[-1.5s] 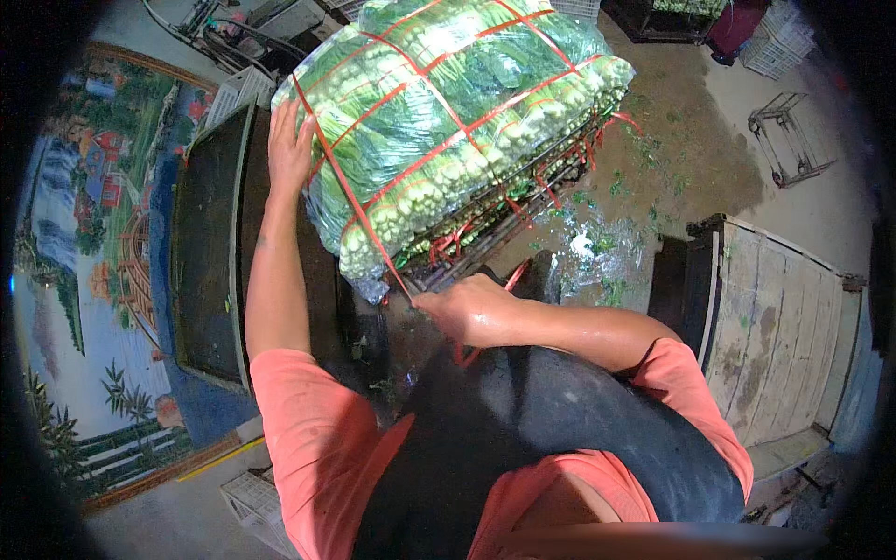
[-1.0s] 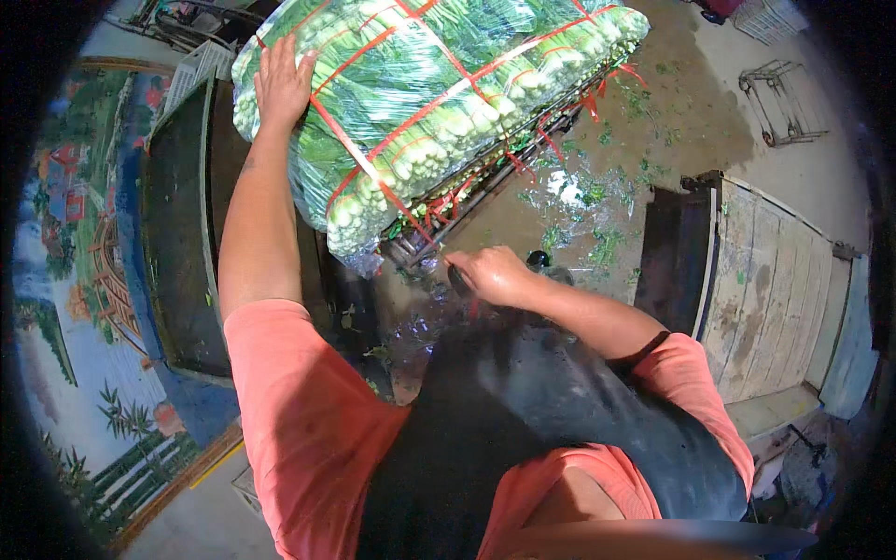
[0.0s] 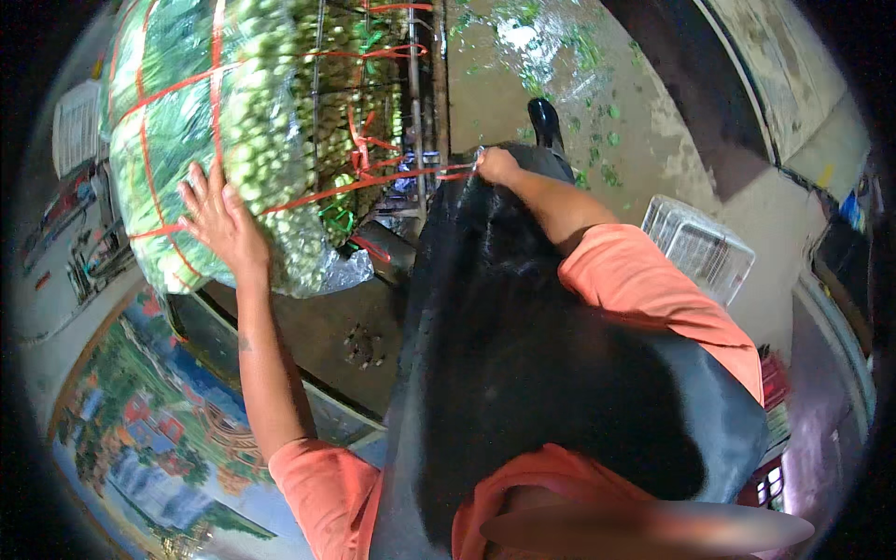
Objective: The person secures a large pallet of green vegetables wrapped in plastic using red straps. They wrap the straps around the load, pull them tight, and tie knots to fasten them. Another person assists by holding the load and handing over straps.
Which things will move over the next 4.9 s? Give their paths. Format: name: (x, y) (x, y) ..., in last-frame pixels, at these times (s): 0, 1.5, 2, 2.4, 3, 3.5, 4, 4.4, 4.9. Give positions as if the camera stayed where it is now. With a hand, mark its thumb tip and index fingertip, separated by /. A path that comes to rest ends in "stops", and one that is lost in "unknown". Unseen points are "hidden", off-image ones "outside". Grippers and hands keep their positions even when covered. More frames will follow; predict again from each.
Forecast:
red plastic strap: (311, 199) (291, 222) (294, 222) (292, 219) (288, 229) (289, 232) (291, 217) (292, 227) (296, 213)
right hand: (478, 158)/(482, 161) (375, 206)/(372, 205) (366, 195)/(368, 190) (355, 209)/(359, 189) (356, 205)/(359, 195) (374, 193)/(379, 181) (414, 29)/(420, 43) (476, 183)/(471, 180) (464, 177)/(462, 167)

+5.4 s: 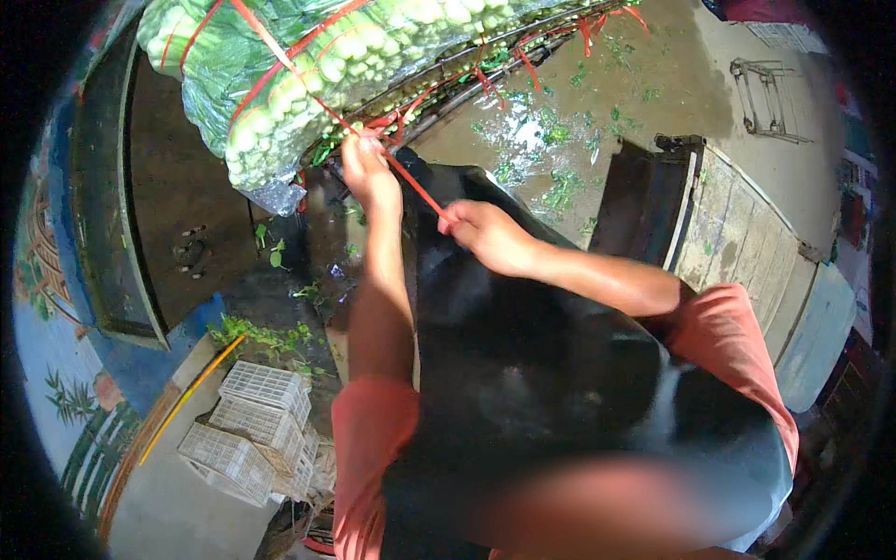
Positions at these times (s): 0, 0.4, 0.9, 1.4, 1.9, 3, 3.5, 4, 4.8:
red plastic strap: (333, 115) (322, 110) (327, 116) (331, 121) (317, 129) (349, 94) (359, 96) (336, 103) (313, 34)
left hand: (363, 137)/(373, 133) (342, 134)/(351, 123) (351, 136)/(355, 122) (368, 152)/(356, 134) (353, 166)/(348, 134) (372, 167)/(370, 145) (359, 168)/(360, 133) (361, 189)/(352, 146) (305, 106)/(295, 50)
right hand: (454, 226)/(446, 232) (459, 238)/(453, 238) (481, 257)/(471, 257) (481, 264)/(475, 255) (450, 229)/(445, 191) (354, 129)/(368, 120) (383, 143)/(392, 137) (380, 164)/(382, 164) (561, 247)/(563, 244)

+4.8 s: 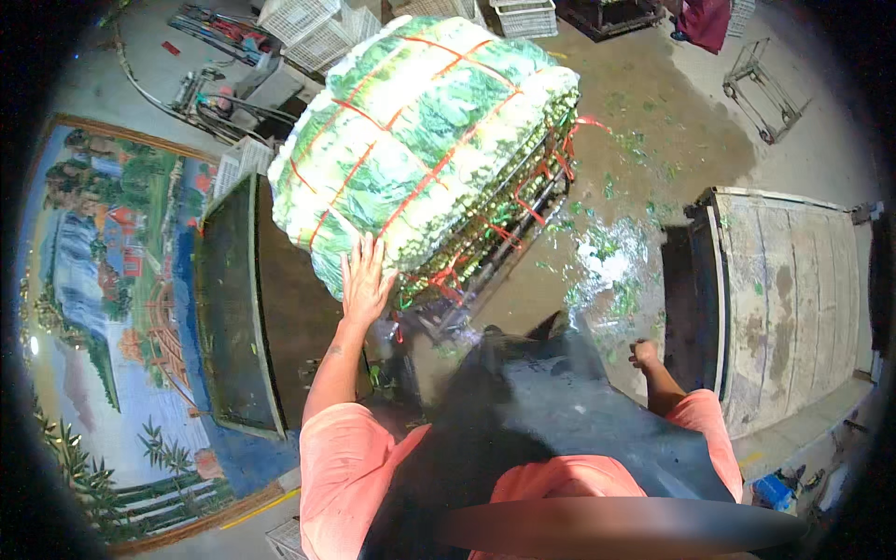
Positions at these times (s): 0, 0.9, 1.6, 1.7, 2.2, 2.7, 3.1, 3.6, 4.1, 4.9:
left hand: (392, 271)/(379, 239) (318, 180)/(307, 169) (489, 12)/(482, 1) outside outside outside outside outside outside outside
right hand: (630, 345)/(632, 342) (651, 232)/(653, 234) (688, 191)/(689, 194) (696, 162)/(697, 167) (697, 113)/(698, 110) outside/(632, 4) outside outside outside outside

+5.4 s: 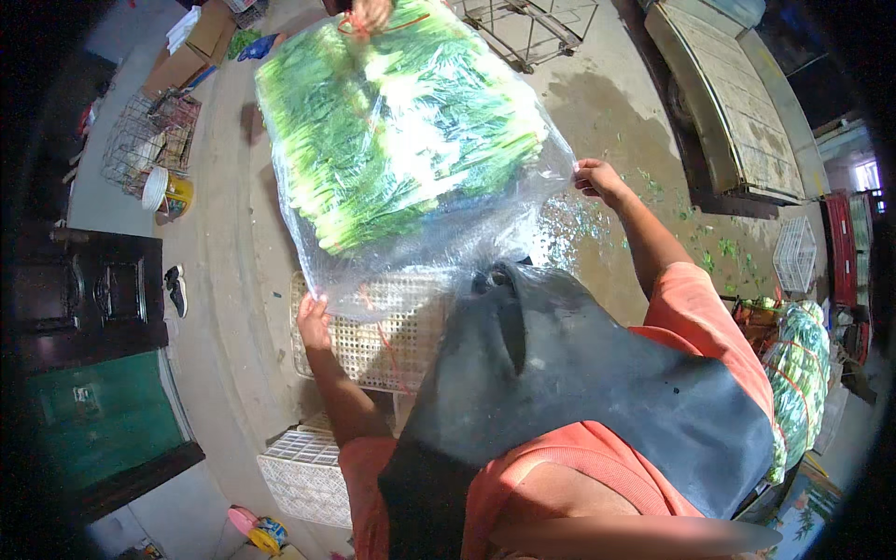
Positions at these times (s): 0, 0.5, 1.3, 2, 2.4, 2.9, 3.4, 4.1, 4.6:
clear plastic sheet: (406, 154) (400, 140) (373, 136) (385, 88) (383, 110) (392, 110) stops
red plastic strap: (403, 24) (403, 24) (403, 24) (403, 24) (403, 24) (403, 24) (370, 24) (501, 87) (476, 97)
left hand: (322, 298)/(316, 287) (284, 295)/(294, 282) (269, 281)/(275, 283) (244, 179)/(240, 179) (269, 195)/(274, 193) (275, 267)/(277, 272) (281, 341)/(282, 340) (428, 147)/(426, 130) (527, 143)/(519, 108)
right hand: (574, 166)/(575, 171) (600, 134)/(585, 136) (523, 148)/(527, 152) (494, 29)/(495, 32) (507, 69)/(509, 72) (458, 4)/(463, 3) outside (575, 206)/(562, 185) (542, 207)/(535, 210)

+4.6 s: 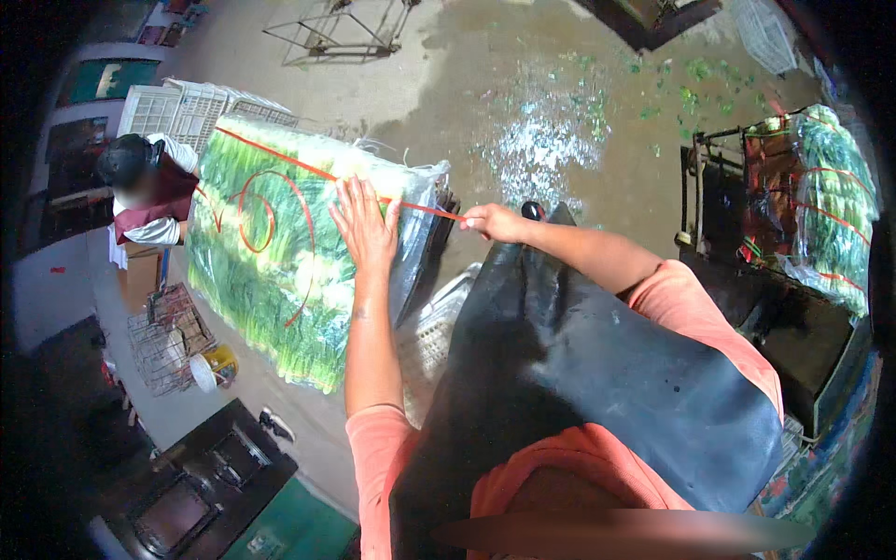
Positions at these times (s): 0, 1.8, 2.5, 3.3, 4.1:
red plastic strap: (336, 179) (341, 234) (318, 237) (339, 240) (335, 240)
right hand: (467, 223)/(464, 229) (399, 162)/(390, 158) (468, 212)/(464, 215) (430, 210)/(427, 213) (421, 207)/(424, 213)

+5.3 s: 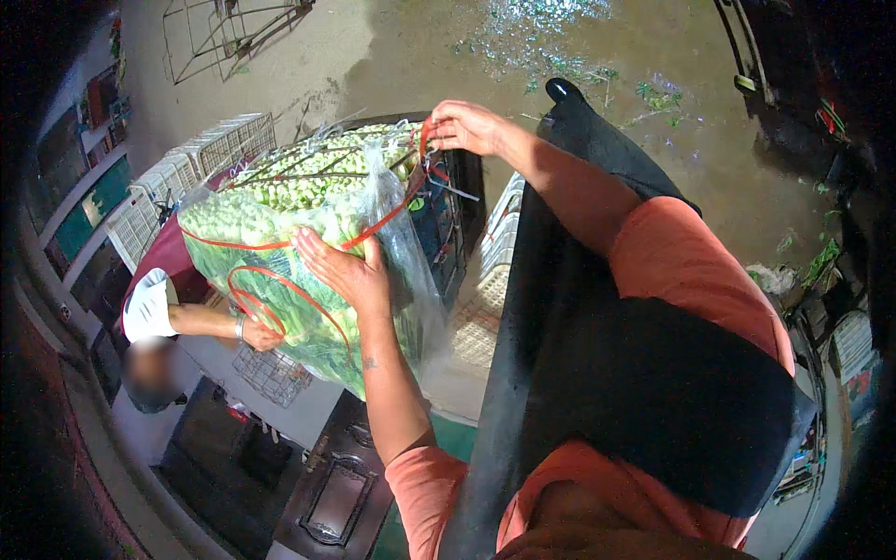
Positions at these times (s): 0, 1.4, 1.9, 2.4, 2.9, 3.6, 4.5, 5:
red plastic strap: (347, 245) (358, 226) (323, 228) (316, 227) (325, 238) (288, 249) (329, 238) (353, 229)
left hand: (367, 233)/(306, 229) (341, 212)/(307, 211) (267, 251)/(244, 248) (185, 219)/(187, 218) (199, 225)/(204, 217) (318, 221)/(293, 194) (365, 189)/(350, 175) (445, 198)/(430, 181)
right hand: (435, 112)/(433, 116) (522, 163)/(526, 171) (494, 143)/(507, 141) (453, 149)/(470, 152) (464, 167)/(470, 160) (465, 153)/(473, 156) (544, 179)/(542, 179) (552, 219)/(550, 202)

